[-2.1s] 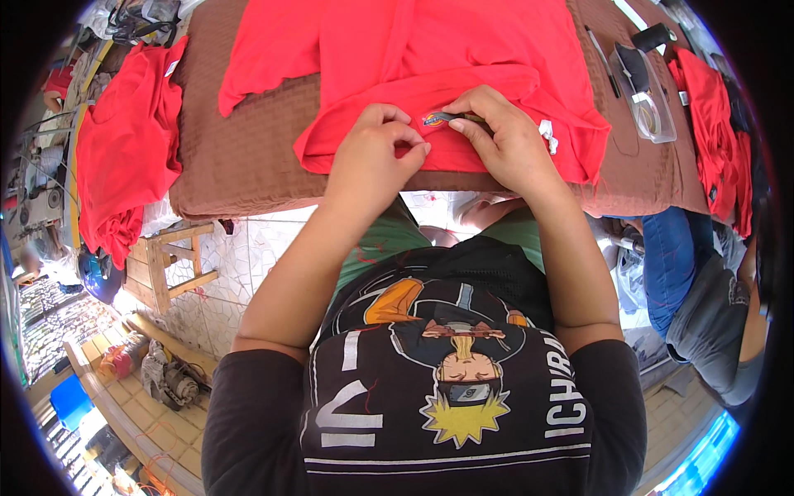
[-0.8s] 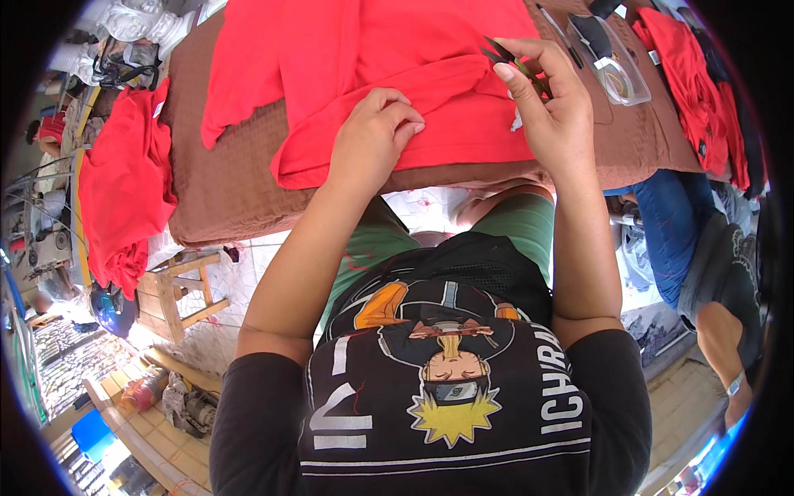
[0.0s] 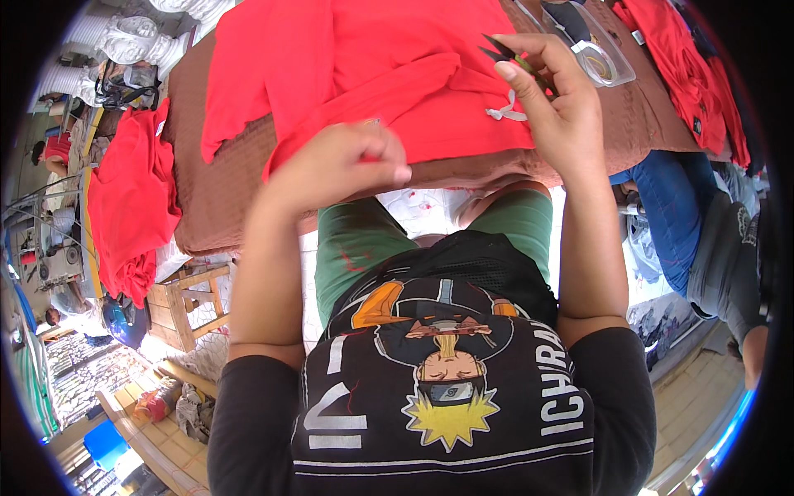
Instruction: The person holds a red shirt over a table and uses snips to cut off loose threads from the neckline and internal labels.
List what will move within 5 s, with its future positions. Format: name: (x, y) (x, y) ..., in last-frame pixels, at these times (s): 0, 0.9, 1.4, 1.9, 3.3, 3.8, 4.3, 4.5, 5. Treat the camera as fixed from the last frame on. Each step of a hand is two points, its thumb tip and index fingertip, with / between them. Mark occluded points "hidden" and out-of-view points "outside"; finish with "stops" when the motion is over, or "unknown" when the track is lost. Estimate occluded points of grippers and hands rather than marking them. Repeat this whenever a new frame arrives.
red shirt: (385, 72) (362, 69) (366, 65) (362, 64) (343, 95) (338, 99) stops
thread snips: (514, 61) (543, 106) (553, 124) (506, 140) (489, 150) (459, 152) (452, 154) (451, 154) (443, 148)
left hand: (391, 169)/(383, 172) (160, 133)/(164, 127) (404, 120)/(403, 100) (436, 115)/(450, 102) (399, 197)/(394, 178) (413, 161)/(409, 146) (410, 141)/(407, 136) (402, 156)/(403, 157) (397, 164)/(395, 148)
right hand: (501, 65)/(500, 40) (651, 23)/(649, 7) (538, 133)/(539, 116) (508, 145)/(504, 134) (469, 165)/(472, 138) (446, 157)/(447, 149) (440, 162)/(442, 146) (442, 158)/(446, 145) (432, 157)/(435, 140)

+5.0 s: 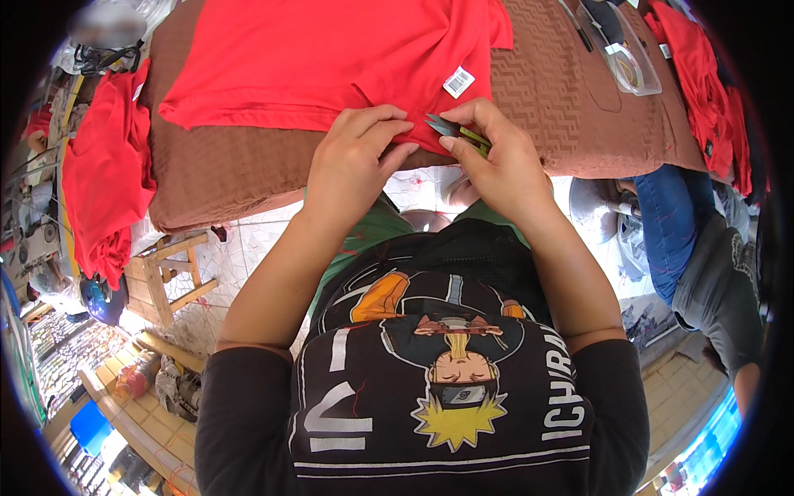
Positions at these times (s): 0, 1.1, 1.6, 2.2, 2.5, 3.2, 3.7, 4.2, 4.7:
red shirt: (337, 64) (341, 46) (370, 44) (350, 50) stops
thread snips: (459, 131) (478, 148) (557, 117) (525, 120) (525, 120) (524, 119) (515, 125) (490, 127) (498, 127)
left hand: (404, 143)/(403, 125) (362, 97)/(382, 72) (363, 50)/(373, 51) (453, 129)/(457, 107) (453, 121)/(451, 111) (461, 121)/(461, 105) (451, 96)/(449, 97) (452, 165)/(444, 163) (444, 116)/(448, 104)
right hand: (446, 140)/(450, 121) (463, 153)/(467, 131) (517, 106)/(512, 115) (501, 110)/(503, 113) (500, 110)/(502, 112) (499, 110)/(502, 115) (494, 124)/(501, 110) (487, 131)/(490, 117) (483, 126)/(485, 115)

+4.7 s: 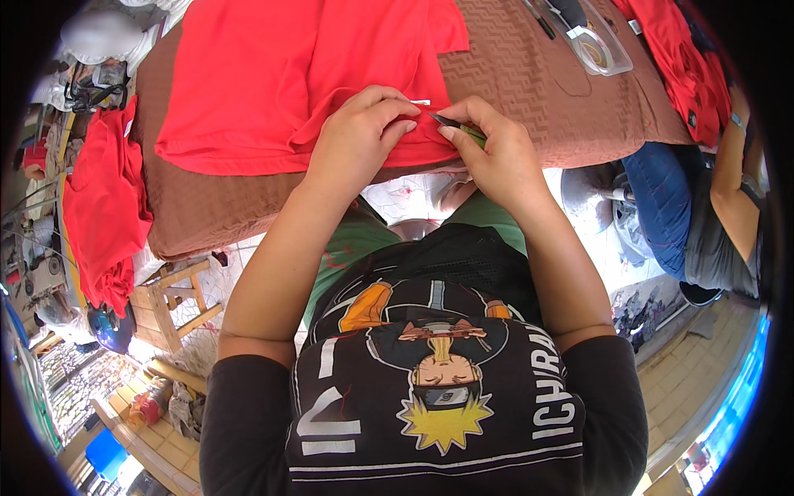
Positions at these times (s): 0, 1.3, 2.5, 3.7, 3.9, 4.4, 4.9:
red shirt: (310, 77) (307, 80) (303, 82) (331, 43) (331, 43) (291, 51) outside
thread snips: (462, 128) (461, 129) (446, 124) (485, 95) (532, 41) outside outside
left hand: (409, 125)/(411, 112) (410, 116)/(404, 109) (404, 106)/(400, 110) (345, 162)/(348, 164) (224, 207)/(259, 176) (395, 127)/(408, 93) (171, 101)/(139, 110)
right hand: (447, 129)/(448, 117) (447, 133)/(449, 118) (435, 129)/(435, 116) (463, 96)/(460, 81) (521, 55)/(514, 23) unknown

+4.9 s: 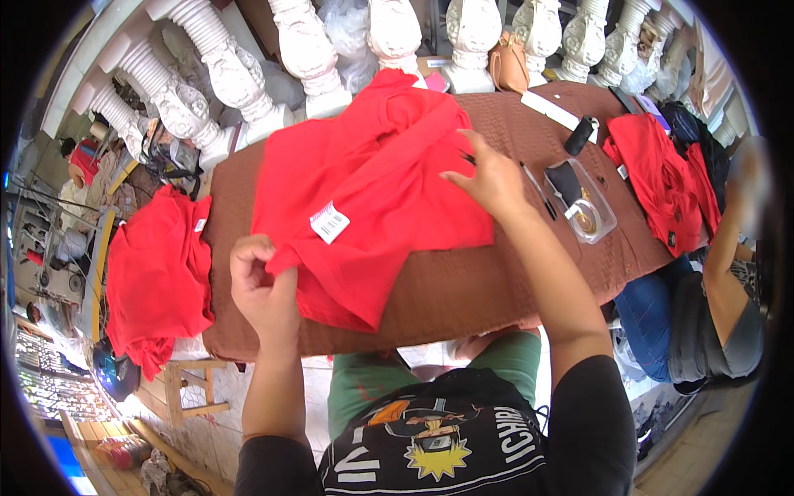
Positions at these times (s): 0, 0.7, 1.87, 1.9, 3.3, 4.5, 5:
red shirt: (360, 198) (325, 120) (405, 258) (402, 259) (411, 243) (404, 261) (403, 264)
thread snips: (473, 160) hidden (530, 297) (523, 298) (505, 280) (512, 274) (510, 293)
left hand: (289, 255)/(266, 254) (77, 161)/(79, 134) (442, 308)/(462, 295) (442, 306)/(463, 291) (477, 290)/(474, 280) (481, 306)/(482, 288) (476, 294)/(475, 290)
right hand: (451, 174)/(466, 135) (576, 8)/(569, 4) (522, 297)/(513, 282) (515, 298)/(506, 283) (487, 283)/(481, 268) (491, 278)/(486, 266) (502, 301)/(505, 279)

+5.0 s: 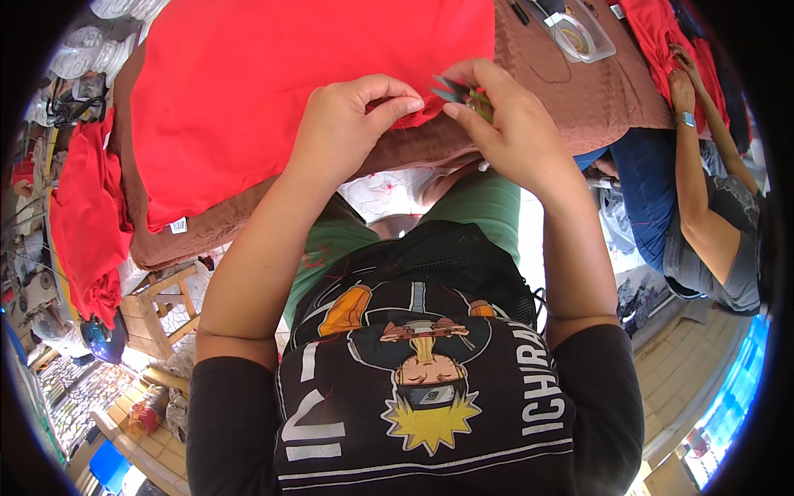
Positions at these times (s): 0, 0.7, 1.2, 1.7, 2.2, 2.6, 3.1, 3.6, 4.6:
thread snips: (464, 97) (448, 116) (456, 129) (456, 102) (453, 98) (458, 106) (456, 109) (455, 107) hidden
left hand: (411, 101)/(411, 98) (410, 99)/(411, 97) (357, 100)/(373, 120) (418, 133)/(412, 93) (415, 108)/(410, 100) (411, 112)/(408, 113) (413, 114)/(411, 114) (410, 112)/(411, 111) (234, 129)/(297, 172)
right hand: (451, 108)/(453, 78) (441, 121)/(442, 104) (445, 138)/(433, 109) (432, 102)/(434, 103) (431, 105)/(432, 106) (447, 114)/(450, 99) (449, 124)/(446, 108) (447, 123)/(447, 106) (670, 87)/(665, 73)

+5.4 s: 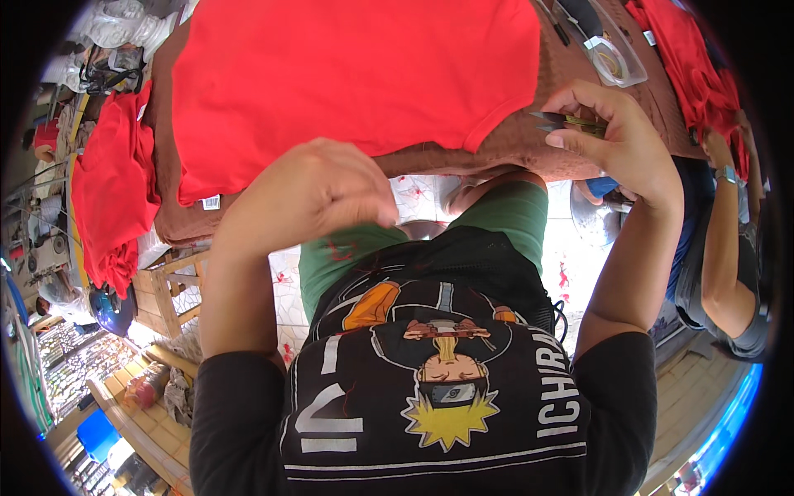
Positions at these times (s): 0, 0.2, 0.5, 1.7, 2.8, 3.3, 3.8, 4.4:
thread snips: (571, 123) (554, 126) (483, 121) (488, 156) (465, 183) (465, 105) (477, 123) (667, 104)
left hand: (382, 219)/(378, 209) (396, 166)/(397, 146) (427, 153)/(434, 140) (424, 171)/(425, 160) (419, 127)/(420, 123) (403, 91)/(415, 95) (413, 176)/(413, 185) (451, 150)/(476, 135)
right hand: (554, 134)/(550, 109) (540, 138)/(534, 115) (472, 139)/(471, 113) (478, 163)/(477, 138) (462, 189)/(448, 164) (458, 117)/(451, 92) (491, 124)/(477, 105) (660, 124)/(649, 86)

